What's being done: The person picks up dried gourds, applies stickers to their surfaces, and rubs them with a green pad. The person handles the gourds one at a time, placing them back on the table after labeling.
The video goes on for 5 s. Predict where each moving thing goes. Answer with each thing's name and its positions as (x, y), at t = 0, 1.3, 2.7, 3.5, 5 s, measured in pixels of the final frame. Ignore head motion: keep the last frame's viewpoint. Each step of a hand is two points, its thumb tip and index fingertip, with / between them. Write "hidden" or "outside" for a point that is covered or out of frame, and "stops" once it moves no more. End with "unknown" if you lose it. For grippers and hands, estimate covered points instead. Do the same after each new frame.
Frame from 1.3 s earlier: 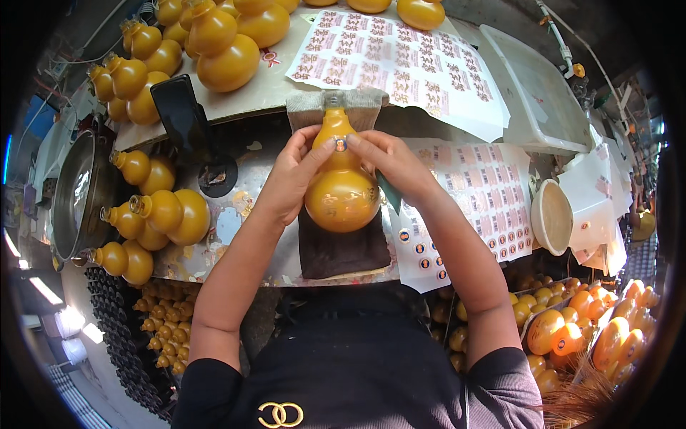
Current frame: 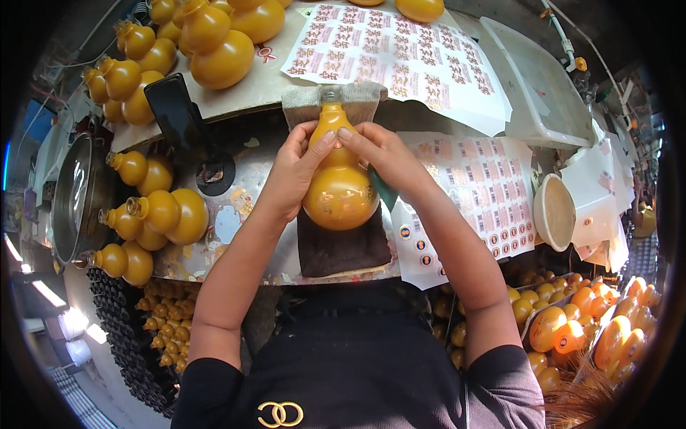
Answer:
green scraper pad: (385, 191) (385, 189) (381, 191) (386, 147) (343, 104)
left hand: (331, 133)/(329, 127) (326, 129)/(337, 127) (325, 123)/(340, 131) (325, 132)/(339, 128) (344, 148)/(339, 127)
right hand: (343, 133)/(343, 147) (344, 132)/(344, 149) (340, 128)/(350, 148) (400, 127)/(381, 123) (342, 102)/(337, 87)

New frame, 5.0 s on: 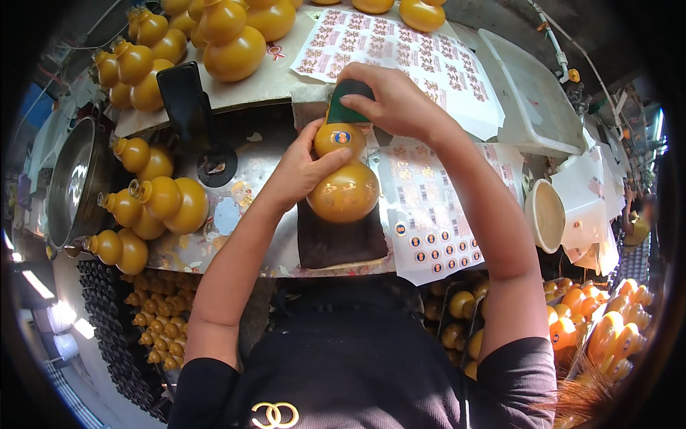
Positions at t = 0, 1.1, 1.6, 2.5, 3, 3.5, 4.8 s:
yellow gourd-shaped bottle: (343, 172) (339, 172) (340, 174) (338, 170) (341, 162) (335, 164) (322, 168)
green scraper pad: (348, 103) (351, 150) (354, 156) (347, 160) (420, 165) (433, 172) (500, 176)
left hand: (348, 144)/(342, 125) (317, 125)/(337, 125) (332, 126)/(344, 127) (342, 224)/(313, 155) (339, 213)/(324, 158) (338, 207)/(307, 150) (326, 236)/(280, 172)
right hand: (348, 101)/(343, 87) (368, 173)/(359, 169) (373, 172)/(363, 173) (370, 178)/(358, 174) (440, 140)/(424, 137) (446, 130)/(435, 134) (494, 153)/(492, 142)

